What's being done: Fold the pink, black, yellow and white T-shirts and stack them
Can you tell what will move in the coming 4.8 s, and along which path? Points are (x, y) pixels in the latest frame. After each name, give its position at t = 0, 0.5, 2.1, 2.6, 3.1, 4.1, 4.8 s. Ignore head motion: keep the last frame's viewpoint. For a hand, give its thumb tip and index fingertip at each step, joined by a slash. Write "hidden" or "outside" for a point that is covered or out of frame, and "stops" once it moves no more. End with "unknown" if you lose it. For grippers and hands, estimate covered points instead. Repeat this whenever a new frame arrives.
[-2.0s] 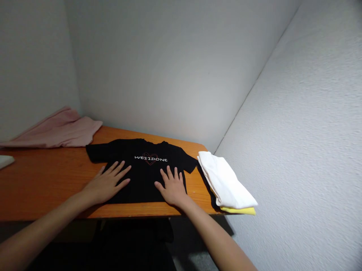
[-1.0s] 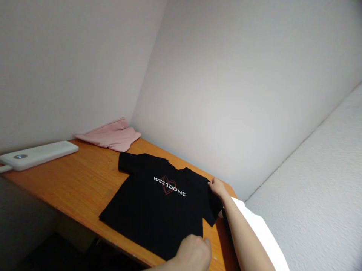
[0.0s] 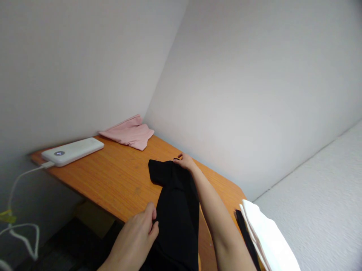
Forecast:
black T-shirt with heart and lettering: (176, 207) (176, 210) (175, 216) (181, 212) (192, 235) (192, 228) (188, 226)
left hand: (153, 224)/(154, 224) (154, 214)/(151, 216) (189, 169)/(185, 171) (190, 183)/(186, 175) (191, 182)/(190, 175) (170, 213)/(160, 225) (172, 208)/(170, 199)
right hand: (175, 163)/(178, 159) (166, 155)/(168, 150) (168, 186)/(177, 171) (160, 214)/(172, 188) outside/(167, 250) (208, 227)/(204, 238) (198, 224)/(203, 237)

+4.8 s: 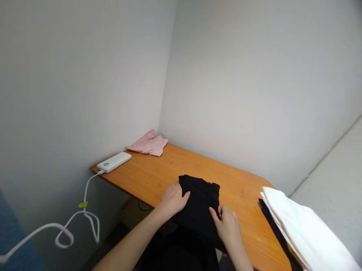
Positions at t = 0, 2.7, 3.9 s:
black T-shirt with heart and lettering: (199, 205) hidden (339, 257)
pink T-shirt: (149, 144) (168, 177) (170, 193)
left hand: (186, 193)/(184, 187) (169, 182)/(161, 192) (183, 199)/(179, 205)

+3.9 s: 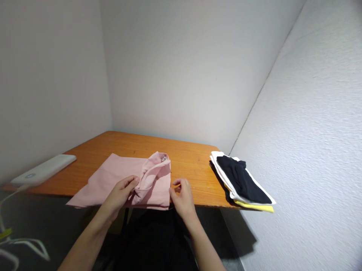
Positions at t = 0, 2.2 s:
pink T-shirt: (130, 181) (155, 160)
right hand: (171, 187)/(171, 189) (207, 124)/(206, 117)

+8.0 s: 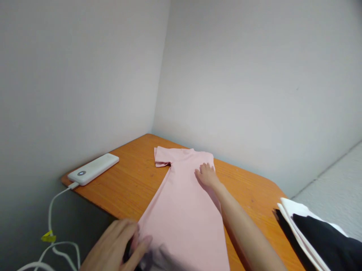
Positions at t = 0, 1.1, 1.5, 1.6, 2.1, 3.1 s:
pink T-shirt: (184, 211) (180, 190) (183, 191) (185, 192) (182, 194) (187, 219)
left hand: (154, 221)/(145, 231) (163, 147)/(160, 146) (194, 134)/(190, 134) (197, 140)/(194, 139) (175, 166)/(184, 164) (183, 203)/(181, 188)
right hand: (196, 170)/(200, 166) (180, 165)/(187, 157) (208, 157)/(204, 153) (209, 157)/(206, 153) (200, 164)/(205, 154) (197, 204)/(202, 188)

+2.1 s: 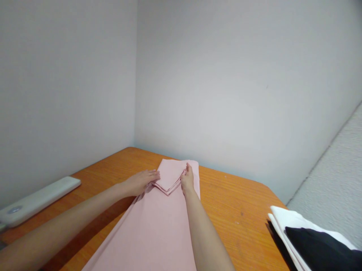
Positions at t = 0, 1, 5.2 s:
pink T-shirt: (158, 218) (155, 257) hidden
left hand: (149, 184)/(161, 179) (149, 235)/(153, 212) unknown
right hand: (183, 177)/(188, 164) (169, 233)/(179, 209) unknown

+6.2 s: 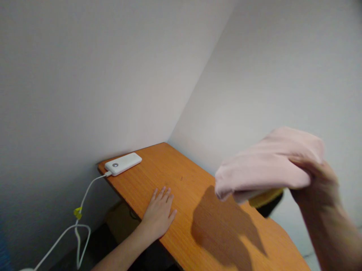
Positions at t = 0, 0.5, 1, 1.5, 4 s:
pink T-shirt: (269, 164) (156, 144) stops
white T-shirt: (244, 196) (161, 148) (161, 148) (161, 148) hidden
yellow T-shirt: (265, 198) (172, 142) stops
black T-shirt with round logo: (270, 208) (175, 143) (175, 146) (196, 181) outside
left hand: (176, 210)/(174, 197) (175, 209)/(173, 196) (175, 207)/(173, 195) (172, 198)/(170, 193) (229, 146)/(222, 143)
right hand: (282, 155)/(277, 147) (182, 157)/(187, 161) (174, 156)/(175, 161) (214, 183)/(216, 186) outside

